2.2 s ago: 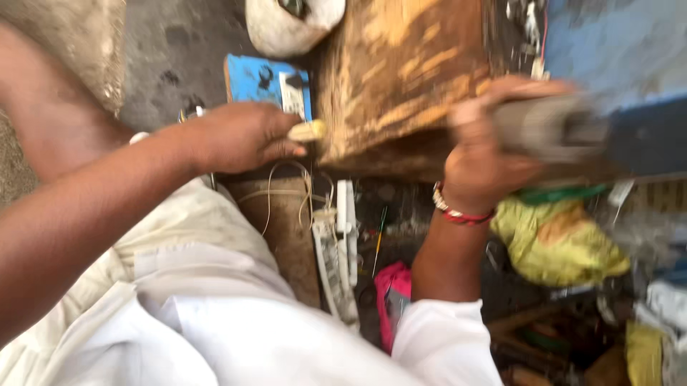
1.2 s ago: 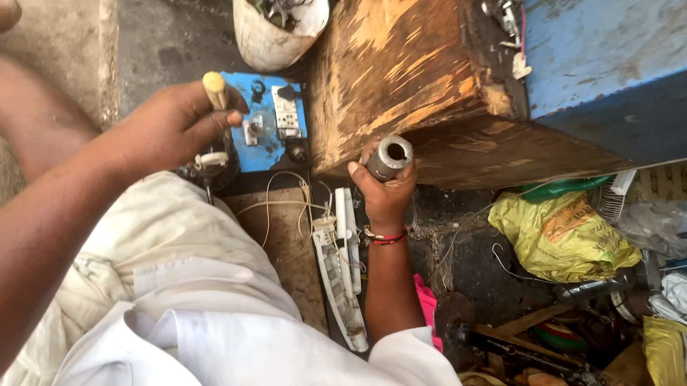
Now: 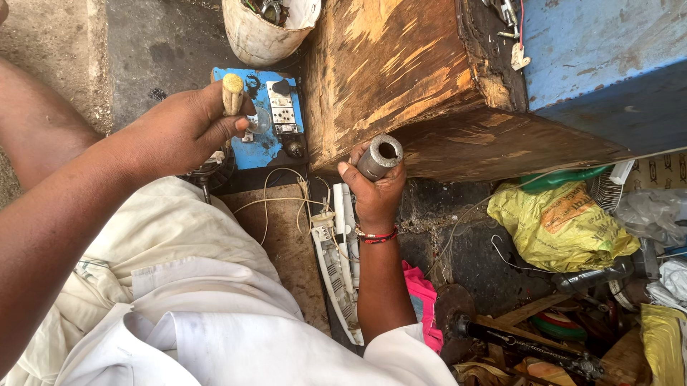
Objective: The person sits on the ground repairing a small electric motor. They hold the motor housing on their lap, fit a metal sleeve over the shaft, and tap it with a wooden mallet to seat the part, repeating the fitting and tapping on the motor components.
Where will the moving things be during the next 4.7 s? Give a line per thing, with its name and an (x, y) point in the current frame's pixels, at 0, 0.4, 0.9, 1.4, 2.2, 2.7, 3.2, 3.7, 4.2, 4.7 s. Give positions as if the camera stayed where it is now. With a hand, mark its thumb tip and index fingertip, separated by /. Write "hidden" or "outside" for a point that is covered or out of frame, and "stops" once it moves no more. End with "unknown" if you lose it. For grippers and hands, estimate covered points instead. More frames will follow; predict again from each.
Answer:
hollow metal cylinder sleeve: (380, 157) (361, 151) (305, 102) (436, 117) (428, 129) (385, 128) (381, 129) (351, 105) (461, 88) (381, 101)
screwdriver with pale yellow handle: (232, 100) (250, 107) (268, 113) (247, 96) (251, 107) (249, 114) (236, 110) (257, 120) (273, 127) (280, 133)
left hand: (246, 124)/(245, 104) (257, 132)/(251, 118) (265, 142)/(255, 131) (253, 125)/(248, 112) (258, 131)/(253, 117) (256, 137)/(254, 126) (248, 134)/(248, 124) (263, 143)/(259, 127) (272, 146)/(265, 130) (275, 155)/(272, 138)
right hand: (343, 166)/(364, 152) (328, 161)/(346, 145) (316, 104)/(320, 70) (378, 121)/(417, 101) (375, 134)/(410, 113) (345, 137)/(373, 112) (342, 139)/(369, 112) (339, 117)/(359, 83) (363, 83)/(406, 49) (339, 112)/(365, 88)

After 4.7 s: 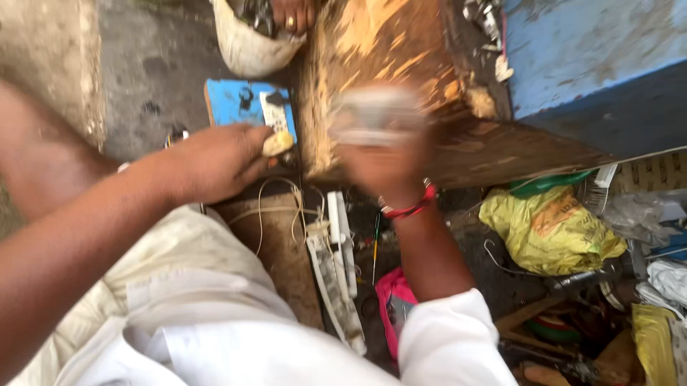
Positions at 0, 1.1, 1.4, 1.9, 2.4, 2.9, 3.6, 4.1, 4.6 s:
hollow metal cylinder sleeve: (376, 116) (429, 153) (427, 153) (424, 152) (413, 149) (457, 88) (317, 129) (473, 91) (316, 197)
screwdriver with pale yellow handle: (275, 146) (255, 125) (255, 126) (253, 123) (249, 125) (264, 126) (270, 134) (270, 144) (246, 121)
left hand: (271, 167)/(267, 150) (261, 145)/(246, 131) (260, 146)/(252, 133) (259, 144)/(253, 131) (252, 147)/(257, 135) (265, 146)/(263, 133) (268, 156)/(273, 129) (270, 163)/(276, 137) (254, 145)/(255, 133)
right hand: (334, 126)/(360, 104) (381, 160)/(413, 139) (378, 160)/(410, 139) (377, 160)/(407, 138) (368, 158)/(398, 137) (383, 97)/(431, 65) (330, 141)/(327, 111) (367, 104)/(390, 74) (310, 215)/(317, 182)

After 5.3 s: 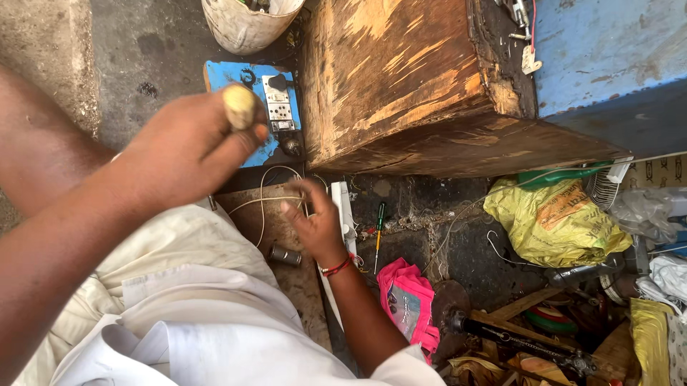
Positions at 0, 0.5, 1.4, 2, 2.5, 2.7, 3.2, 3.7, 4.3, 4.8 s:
screwdriver with pale yellow handle: (239, 112) (291, 119) (295, 124) (281, 123) (277, 129) (275, 130) (268, 128) (274, 131) (274, 139) (267, 151)
left hand: (259, 136)/(250, 128) (274, 142)/(265, 97) (200, 179)/(190, 115) (201, 177)/(191, 116) (201, 177)/(191, 117) (202, 178)/(192, 118) (214, 174)/(196, 116) (218, 172)/(198, 121) (220, 172)/(198, 127) (208, 183)/(194, 133)
right hand: (284, 205)/(292, 182) (283, 135)/(285, 110) (356, 123)/(305, 111) (341, 122)/(287, 111) (338, 127)/(279, 121) (335, 127)/(272, 123) (317, 112)/(263, 135) (312, 112)/(288, 116) (340, 130)/(309, 145) (330, 162)/(315, 187)

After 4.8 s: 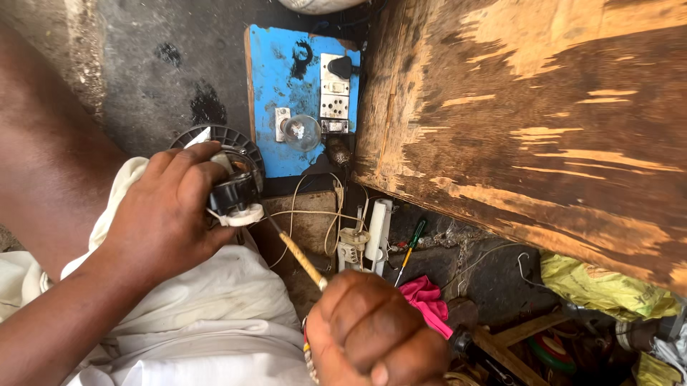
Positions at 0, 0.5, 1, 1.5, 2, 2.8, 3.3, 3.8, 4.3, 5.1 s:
screwdriver with pale yellow handle: (320, 281) (312, 287) (306, 292) (323, 264) (353, 289) (383, 240) (334, 222) (345, 217) (342, 231) (347, 232)
left hand: (232, 226)/(221, 166) (228, 227)/(211, 171) (229, 227)/(207, 169) (227, 226)/(209, 169) (240, 213)/(214, 156) (223, 214)/(208, 155) stops

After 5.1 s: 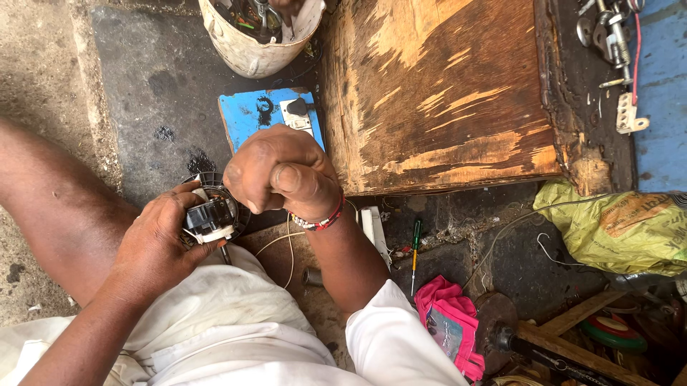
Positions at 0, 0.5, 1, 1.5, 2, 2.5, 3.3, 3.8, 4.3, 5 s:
screwdriver with pale yellow handle: (263, 179) (264, 179) (285, 178) (272, 182) (268, 184) hidden hidden hidden (240, 174) (233, 152)
small black electric motor: (210, 213) (211, 213) (210, 214) (210, 214) (210, 214) (210, 213) (215, 212) (225, 219) stops
left hand: (220, 244)/(199, 197) (219, 245)/(199, 196) (220, 244)/(197, 198) (219, 244)/(198, 200) (221, 244)/(199, 200) (220, 244)/(198, 199) (224, 244)/(200, 193) (236, 201)/(229, 180) (240, 192)/(243, 182) (238, 178)/(232, 168)
right hand: (286, 175)/(265, 207) (315, 165)/(274, 183) (349, 167)/(317, 160) (329, 163)/(286, 182) (309, 167)/(277, 189) (298, 171)/(273, 196) (255, 176)/(250, 199) (242, 175)/(237, 199) (313, 178)/(268, 145) (317, 285)/(314, 271)

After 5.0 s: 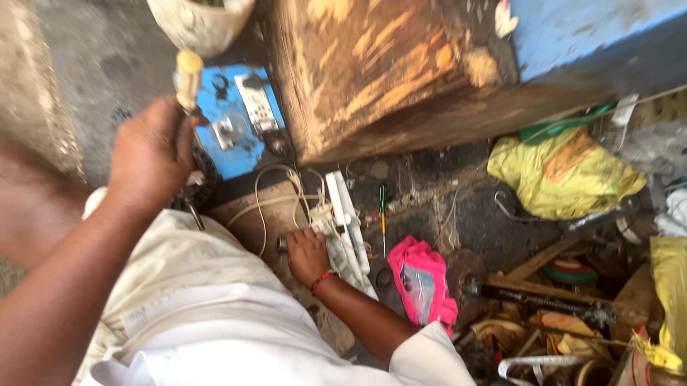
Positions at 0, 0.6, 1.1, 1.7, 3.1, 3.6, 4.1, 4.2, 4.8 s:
hollow metal cylinder sleeve: (288, 244) (354, 9) outside (216, 14) outside (273, 144) (266, 180) stops
screwdriver with pale yellow handle: (187, 94) (193, 69) (183, 71) (185, 86) (182, 89) (118, 86) (128, 86) (129, 86) (139, 80)
left hand: (194, 120)/(188, 111) (196, 105)/(185, 100) (191, 107)/(179, 99) (188, 116)/(180, 110) (187, 123)/(181, 113) (157, 113)/(158, 107) (163, 110)/(163, 106) (164, 111)/(165, 105) (169, 109)/(172, 103)
right hand: (291, 252)/(286, 239) (322, 51)/outside outside (236, 19)/outside (243, 4)/outside (271, 160)/(266, 123) (261, 194)/(262, 165) stops

